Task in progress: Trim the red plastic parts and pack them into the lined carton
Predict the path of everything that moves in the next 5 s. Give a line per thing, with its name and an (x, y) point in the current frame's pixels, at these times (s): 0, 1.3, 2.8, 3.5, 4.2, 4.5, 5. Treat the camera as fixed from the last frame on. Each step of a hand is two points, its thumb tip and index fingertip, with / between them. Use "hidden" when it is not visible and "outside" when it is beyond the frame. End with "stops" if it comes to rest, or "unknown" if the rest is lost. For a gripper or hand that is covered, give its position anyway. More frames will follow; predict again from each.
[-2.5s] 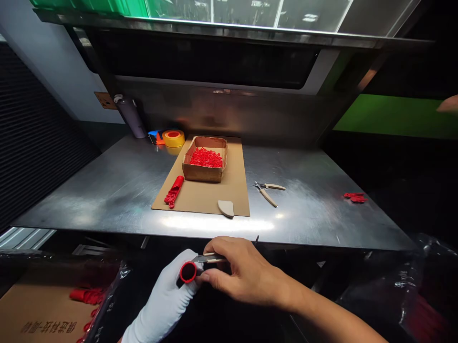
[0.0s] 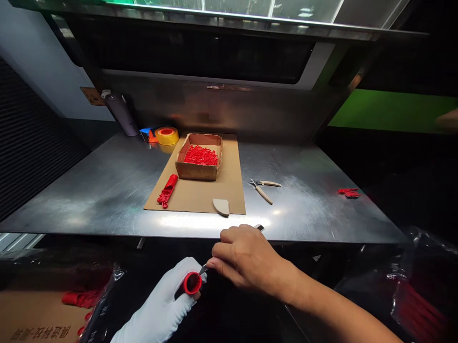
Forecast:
red plastic tubular part: (191, 285) (187, 283) (177, 272) (181, 271) (185, 273) (184, 272) (187, 259)
metal trimming knife: (205, 269) (210, 251) (194, 273) (196, 274) (205, 268) (218, 245) (204, 245)
left hand: (203, 281)/(194, 294) (200, 282)/(196, 285) (190, 267)/(189, 264) (197, 268)/(197, 272) (201, 270)/(199, 276) (197, 269)/(196, 274) (199, 268)/(202, 257)
right hand: (208, 264)/(223, 263) (212, 257)/(213, 264) (200, 273)/(208, 285) (187, 279)/(185, 286) (190, 281)/(188, 281) (197, 254)/(206, 264) (180, 268)/(190, 260)

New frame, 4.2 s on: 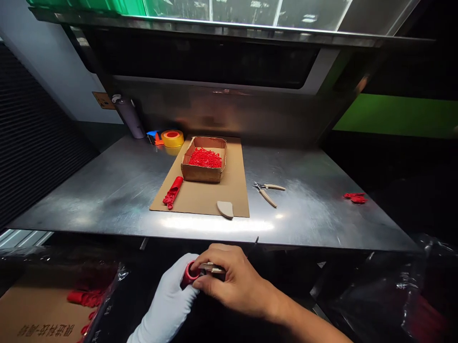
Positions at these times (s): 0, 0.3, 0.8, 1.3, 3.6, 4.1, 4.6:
red plastic tubular part: (190, 273) (188, 272) (192, 259) (175, 281) (172, 276) (174, 273) (172, 278)
metal trimming knife: (210, 269) (223, 247) (209, 246) (230, 209) (178, 299) (180, 292) (188, 263)
off-white wedge-shaped pad: (225, 209) (225, 209) (225, 209) (222, 207) (161, 291) (166, 284) (179, 259)
left hand: (205, 271)/(203, 277) (202, 270)/(200, 276) (204, 269)/(207, 258) (172, 248)/(186, 262) (178, 261)/(174, 261) (178, 256)/(178, 261) unknown
right hand: (196, 281)/(194, 281) (203, 255)/(211, 266) (186, 268)/(195, 261) (226, 213)/(228, 207) (180, 289)/(170, 288) (182, 292)/(173, 291) (186, 268)/(185, 271)

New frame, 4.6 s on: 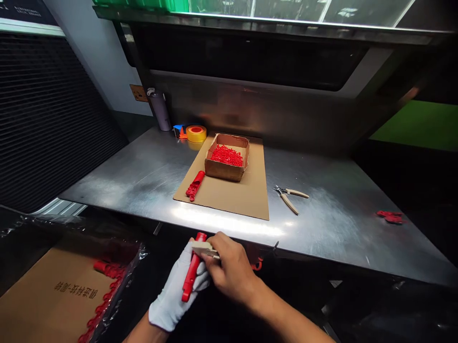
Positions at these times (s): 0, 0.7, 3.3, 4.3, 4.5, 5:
red plastic tubular part: (192, 265) (188, 270) (97, 283) stops
red plastic tubular part: (195, 186) (195, 186) (189, 187) (191, 281) (195, 287) (196, 292)
metal trimming knife: (210, 253) (233, 219) (187, 199) (211, 265) (208, 276) (209, 277)
off-white wedge-shaped pad: (202, 248) (244, 205) stops
right hand: (208, 258)/(206, 260) (225, 222)/(225, 211) (188, 203)/(186, 203) (217, 264)/(224, 271) (215, 272)/(224, 274) (214, 275)/(225, 274)

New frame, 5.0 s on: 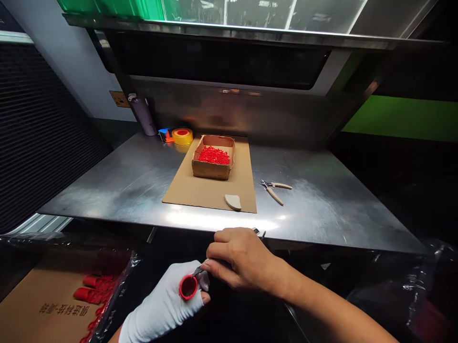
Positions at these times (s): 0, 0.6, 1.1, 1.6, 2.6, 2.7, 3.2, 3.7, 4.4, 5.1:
red plastic tubular part: (188, 287) (186, 280) (182, 275) (185, 270) (182, 264) (182, 265) (190, 276) (193, 277) (192, 280) (174, 263)
metal trimming knife: (200, 271) (200, 273) (199, 263) (204, 260) (207, 253) (209, 255) (207, 251) (209, 246) (209, 257) (203, 266)
left hand: (214, 290)/(200, 293) (209, 279)/(194, 289) (202, 272)/(192, 277) (198, 268)/(196, 273) (195, 262)/(193, 262) (197, 262)/(195, 264) (204, 272)/(207, 270) (204, 272)/(204, 279) (203, 276)/(205, 278) (161, 252)/(172, 234)
right hand: (204, 268)/(215, 266) (205, 269)/(216, 270) (207, 261)/(213, 269) (210, 258)/(214, 264) (201, 263)/(209, 265) (199, 267)/(207, 262) (191, 271)/(198, 267) (194, 256)/(208, 261) (192, 267)/(195, 273) (187, 279)/(198, 279)

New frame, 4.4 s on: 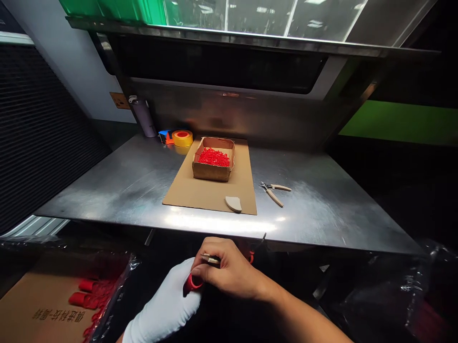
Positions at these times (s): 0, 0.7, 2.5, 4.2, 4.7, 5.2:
red plastic tubular part: (193, 283) (175, 266) hidden (176, 273) (177, 275) (177, 278)
metal trimming knife: (210, 259) (204, 268) (188, 294) (192, 275) (192, 271) (196, 269)
off-white wedge-shaped pad: (233, 203) (233, 203) (169, 279) (179, 263) (181, 257) (184, 255)
left hand: (204, 279)/(207, 281) (162, 255)/(173, 236) unknown
right hand: (194, 269)/(197, 276) (188, 282)/(200, 282) (187, 278)/(177, 279) (190, 283)/(180, 282) (184, 280)/(176, 278) (193, 259)/(188, 261)

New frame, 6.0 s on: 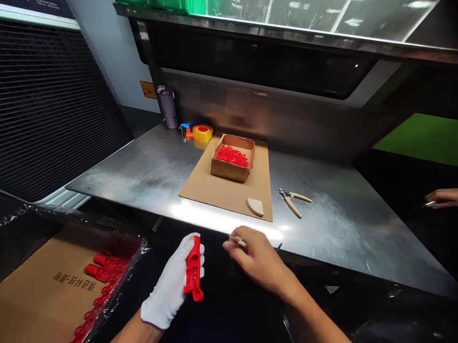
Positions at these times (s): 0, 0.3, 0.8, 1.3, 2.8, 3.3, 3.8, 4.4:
red plastic tubular part: (196, 267) (198, 266) (200, 267) (200, 261) (210, 270) (194, 261) (47, 272) (82, 288)
metal trimming knife: (238, 241) (221, 273) (223, 273) (221, 273) (225, 252) (238, 229) (242, 205) (241, 204)
right hand: (230, 241)/(233, 244) (204, 287)/(220, 295) (205, 287)/(223, 294) (203, 297)/(218, 288) (209, 262)/(213, 265) (226, 230)/(228, 235) (241, 208)/(241, 205) (238, 208)/(244, 203)

